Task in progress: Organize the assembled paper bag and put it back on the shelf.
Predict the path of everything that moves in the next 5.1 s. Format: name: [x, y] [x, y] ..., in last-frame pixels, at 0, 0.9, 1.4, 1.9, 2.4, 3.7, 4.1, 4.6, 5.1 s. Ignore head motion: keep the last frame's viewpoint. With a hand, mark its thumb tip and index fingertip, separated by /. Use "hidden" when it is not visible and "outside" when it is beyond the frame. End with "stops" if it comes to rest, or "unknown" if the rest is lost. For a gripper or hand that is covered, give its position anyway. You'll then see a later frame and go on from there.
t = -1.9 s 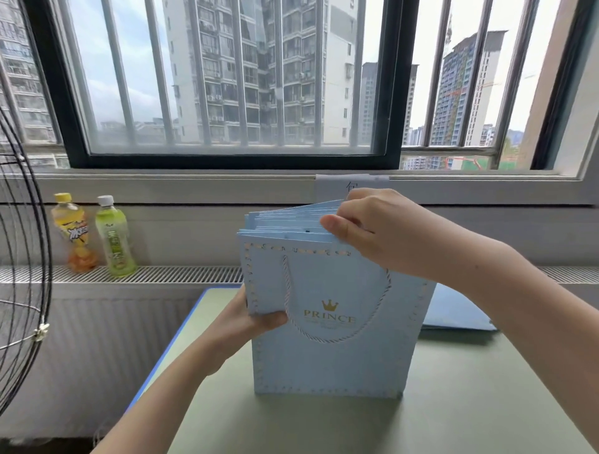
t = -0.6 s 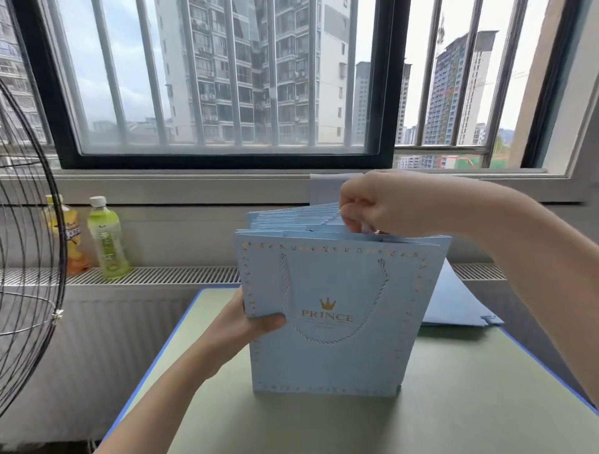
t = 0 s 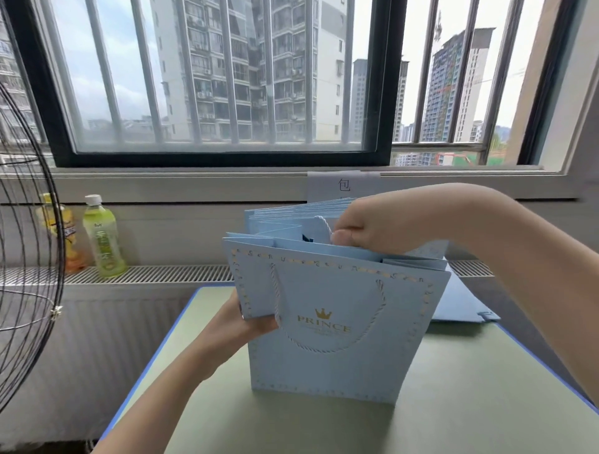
stack of light blue paper bags: [329, 314] [334, 322] [331, 323] [328, 321] [320, 311] [322, 321] [303, 372] [298, 351] [283, 329]
left hand: [287, 323]/[284, 284] [282, 340]/[274, 291] [284, 329]/[275, 287] [282, 325]/[278, 287] [292, 337]/[273, 288] [312, 364]/[294, 321] [272, 382]/[271, 390] [278, 344]/[266, 352] [389, 280]/[379, 267]
right hand: [326, 240]/[363, 248] [330, 225]/[363, 240] [353, 224]/[346, 248] [425, 276]/[391, 250] [401, 297]/[396, 252] [380, 331]/[373, 318] [363, 392]/[365, 384] [351, 349]/[372, 345] [440, 271]/[447, 267]

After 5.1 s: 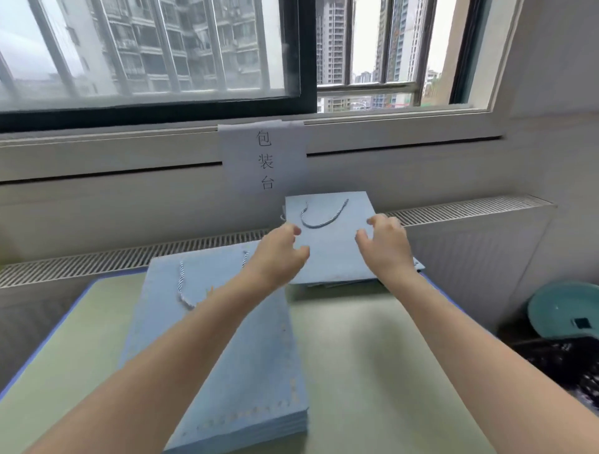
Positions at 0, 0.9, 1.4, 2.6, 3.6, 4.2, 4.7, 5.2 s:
stack of light blue paper bags: [335, 239] [375, 220] [426, 267] [442, 304] [455, 312] [427, 292] [421, 286] [392, 307]
left hand: [303, 245]/[295, 231] [353, 225]/[352, 231] [386, 281]/[346, 215] [392, 290]/[414, 289] [413, 256]/[423, 271] [374, 293]/[324, 216] [354, 311]/[335, 262] [185, 299]/[157, 295]
right hand: [361, 228]/[370, 221] [403, 217]/[411, 214] [468, 276]/[462, 230] [491, 306]/[447, 261] [498, 310]/[451, 266] [473, 311]/[444, 272] [469, 322]/[447, 277] [422, 302]/[409, 301]

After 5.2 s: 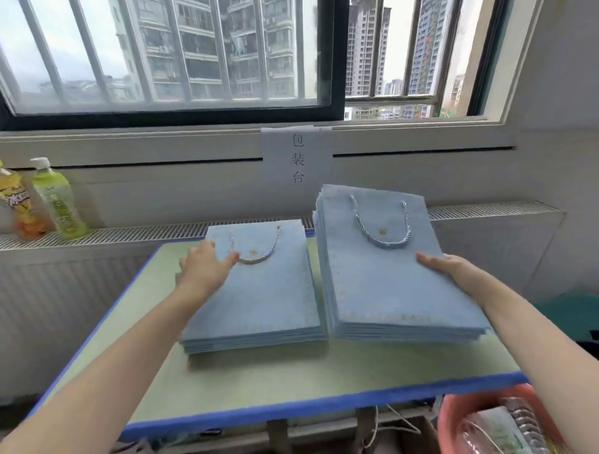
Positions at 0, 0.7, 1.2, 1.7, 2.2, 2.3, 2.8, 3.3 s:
stack of light blue paper bags: [255, 286] [245, 286] [213, 299] [199, 225] [223, 228] [229, 231] [189, 266] [186, 311]
stack of light blue paper bags: [388, 267] [344, 253] [301, 267] [353, 206] [345, 233] [342, 233] [347, 264] [290, 267]
left hand: [238, 252]/[216, 250] [227, 284]/[225, 281] [240, 276]/[241, 285] [196, 250]/[176, 237] [216, 249]/[202, 251] [222, 255]/[204, 257] [165, 264]/[176, 256] [215, 266]/[225, 281]
right hand: [411, 263]/[404, 268] [361, 253]/[354, 265] [326, 264]/[319, 276] [377, 221]/[393, 210] [362, 249]/[375, 243] [357, 253]/[372, 247] [378, 265]/[368, 261] [326, 261]/[314, 265]

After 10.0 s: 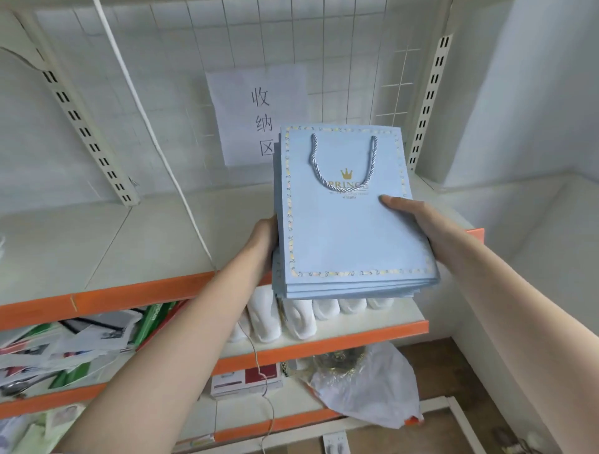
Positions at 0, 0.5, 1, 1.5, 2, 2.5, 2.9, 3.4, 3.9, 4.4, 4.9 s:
stack of light blue paper bags: [279, 220] [278, 214] [268, 225] [248, 222] [213, 222] [199, 221] [203, 220] [186, 223] [172, 223] stops
stack of light blue paper bags: [351, 208] [339, 194] [324, 194] [338, 198] [348, 201] [353, 197] [349, 191] [349, 191] [349, 188] [375, 188] [377, 192]
left hand: [285, 220]/[299, 231] [284, 210]/[296, 217] [274, 218]/[280, 219] [223, 218]/[232, 220] [177, 221]/[185, 224] [164, 214]/[174, 218] [169, 212]/[176, 215] [154, 217]/[162, 219] [172, 203]/[172, 181] [184, 200]/[184, 189] [155, 201]/[152, 194]
right hand: [381, 201]/[370, 211] [363, 181]/[355, 195] [345, 177]/[341, 190] [356, 180]/[351, 192] [360, 186]/[361, 198] [362, 183]/[372, 191] [313, 174]/[310, 160] [216, 221]/[234, 219] [293, 212]/[291, 187] [323, 207]/[319, 189] [225, 215]/[243, 206]

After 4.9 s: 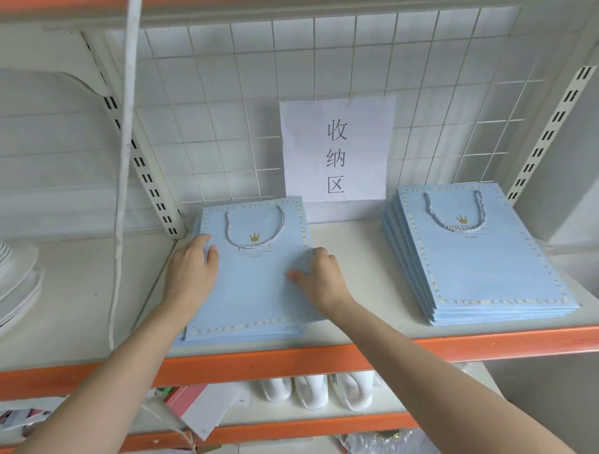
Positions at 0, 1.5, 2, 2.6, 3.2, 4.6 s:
few light blue paper bags: [255, 269] [354, 267] [354, 267] hidden hidden hidden
light blue paper bag: hidden [475, 251] [454, 246] [357, 266] [373, 279] [373, 279]
few light blue paper bags: hidden hidden hidden hidden [226, 271] [289, 259]
left hand: [209, 247]/[204, 236] [407, 257]/[405, 262] [392, 241]/[392, 240] [375, 320]/[367, 273] [292, 267]/[261, 248] [346, 230]/[337, 224]
right hand: [289, 271]/[308, 258] [434, 252]/[461, 237] [484, 235]/[508, 225] [404, 253]/[394, 238] [436, 280]/[425, 262] [372, 249]/[352, 245]

